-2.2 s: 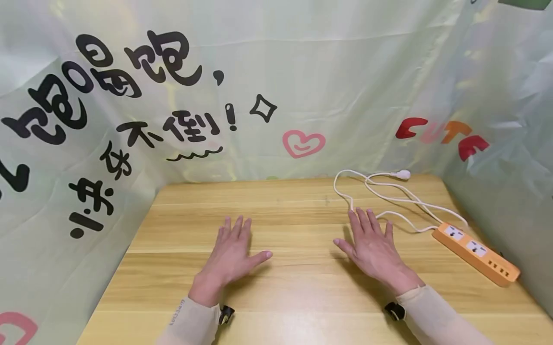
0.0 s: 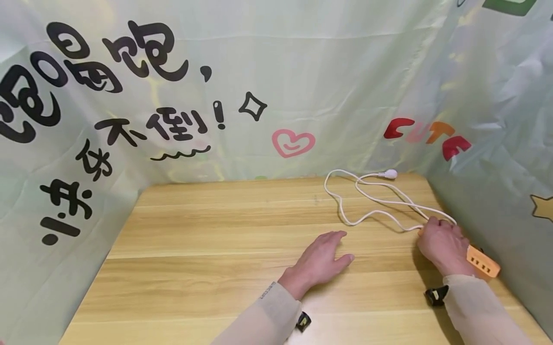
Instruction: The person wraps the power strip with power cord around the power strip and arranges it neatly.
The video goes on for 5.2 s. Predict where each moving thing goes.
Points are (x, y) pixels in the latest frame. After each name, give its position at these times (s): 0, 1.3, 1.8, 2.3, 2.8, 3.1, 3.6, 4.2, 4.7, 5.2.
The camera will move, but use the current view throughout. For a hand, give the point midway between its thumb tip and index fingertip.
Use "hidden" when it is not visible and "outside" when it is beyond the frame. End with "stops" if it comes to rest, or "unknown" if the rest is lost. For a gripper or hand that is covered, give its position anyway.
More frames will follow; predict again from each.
orange power strip with white cord: (461, 249) (386, 245) (367, 242) (348, 239) (327, 232) (318, 234) (298, 229) (300, 214) (312, 206) (304, 225)
left hand: (354, 244) (348, 237) (337, 225) (313, 207) (297, 193) (277, 190) (242, 190) (228, 206) (251, 217) (233, 206)
right hand: (437, 231) (377, 225) (359, 217) (339, 224) (317, 217) (310, 224) (302, 230) (302, 219) (312, 208) (307, 228)

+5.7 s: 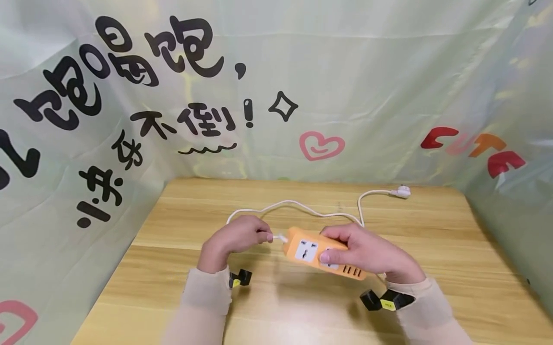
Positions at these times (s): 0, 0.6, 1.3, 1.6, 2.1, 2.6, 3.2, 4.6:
orange power strip with white cord: (325, 255) (315, 257) (332, 229) (335, 232) (330, 236) (321, 252) (315, 267) (327, 197)
left hand: (274, 240) (302, 229) (298, 245) (291, 245) (283, 240) (280, 240) (285, 238) (300, 223)
right hand: (324, 259) (312, 258) (330, 228) (333, 232) (331, 242) (324, 259) (318, 275) (331, 205)

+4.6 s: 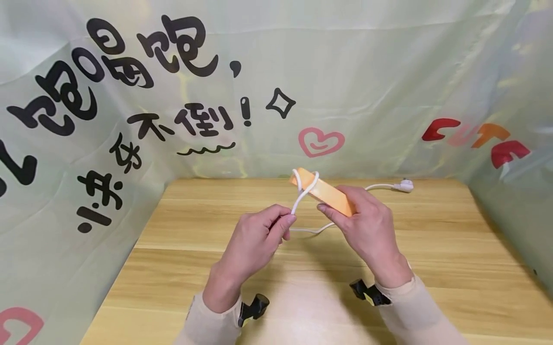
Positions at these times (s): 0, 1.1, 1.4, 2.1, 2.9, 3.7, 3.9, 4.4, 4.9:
orange power strip with white cord: (327, 195) (345, 189) (344, 193) (348, 189) (346, 192) (332, 209) (330, 218) (325, 252) (314, 270)
left hand: (300, 222) (299, 219) (306, 236) (298, 228) (288, 237) (285, 254) (285, 256) (285, 242) (286, 237)
right hand: (331, 202) (352, 192) (352, 194) (354, 191) (354, 193) (338, 212) (335, 223) (333, 258) (324, 274)

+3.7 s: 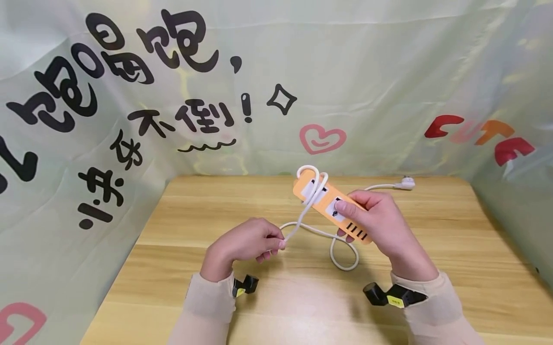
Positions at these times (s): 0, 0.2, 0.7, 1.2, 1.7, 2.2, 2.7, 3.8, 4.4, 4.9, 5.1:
orange power strip with white cord: (334, 206) (331, 215) (326, 250) (315, 268) (313, 252) (314, 229) (320, 213) (329, 205) (328, 207) (335, 201) (335, 202)
left hand: (286, 252) (286, 253) (286, 239) (288, 234) (291, 230) (296, 229) (297, 234) (305, 229) (305, 231) (308, 237) (305, 235)
right hand: (339, 209) (337, 220) (334, 256) (325, 271) (320, 257) (322, 237) (330, 221) (339, 212) (337, 210) (344, 205) (342, 205)

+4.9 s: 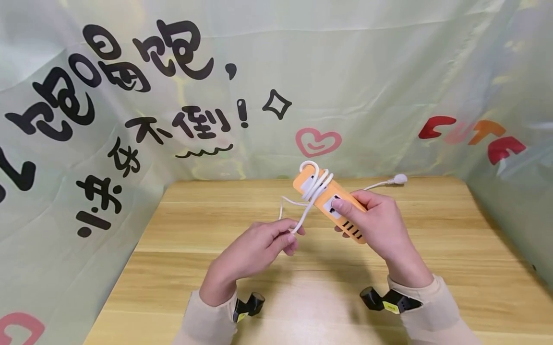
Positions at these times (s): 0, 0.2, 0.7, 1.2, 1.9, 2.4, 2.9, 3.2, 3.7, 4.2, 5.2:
orange power strip with white cord: (331, 203) (330, 204) (335, 202) (334, 203) (337, 200) (336, 202) (323, 225) (318, 246) (311, 270) (310, 256) (314, 216)
left hand: (304, 239) (301, 237) (301, 237) (302, 246) (298, 232) (297, 246) (291, 237) (286, 238) (290, 242) (293, 237) (303, 235)
right hand: (339, 206) (338, 207) (341, 203) (340, 204) (343, 202) (343, 205) (327, 228) (325, 252) (322, 276) (317, 260) (323, 221)

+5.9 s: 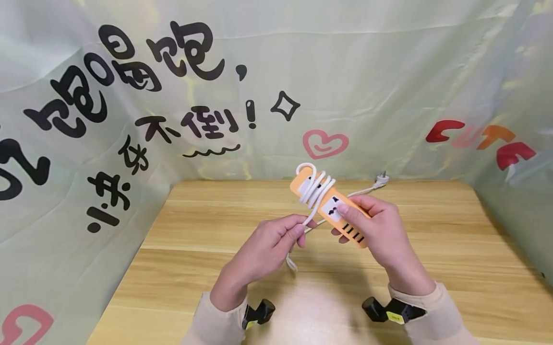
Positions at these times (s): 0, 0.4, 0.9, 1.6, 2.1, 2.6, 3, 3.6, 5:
orange power strip with white cord: (330, 206) (328, 209) (335, 201) (331, 209) (342, 198) (334, 210) (330, 221) (319, 274) (313, 234)
left hand: (315, 230) (310, 241) (309, 233) (303, 243) (305, 242) (296, 239) (291, 238) (299, 251) (306, 226)
right hand: (342, 207) (342, 208) (347, 202) (343, 207) (352, 200) (343, 210) (338, 224) (328, 276) (323, 241)

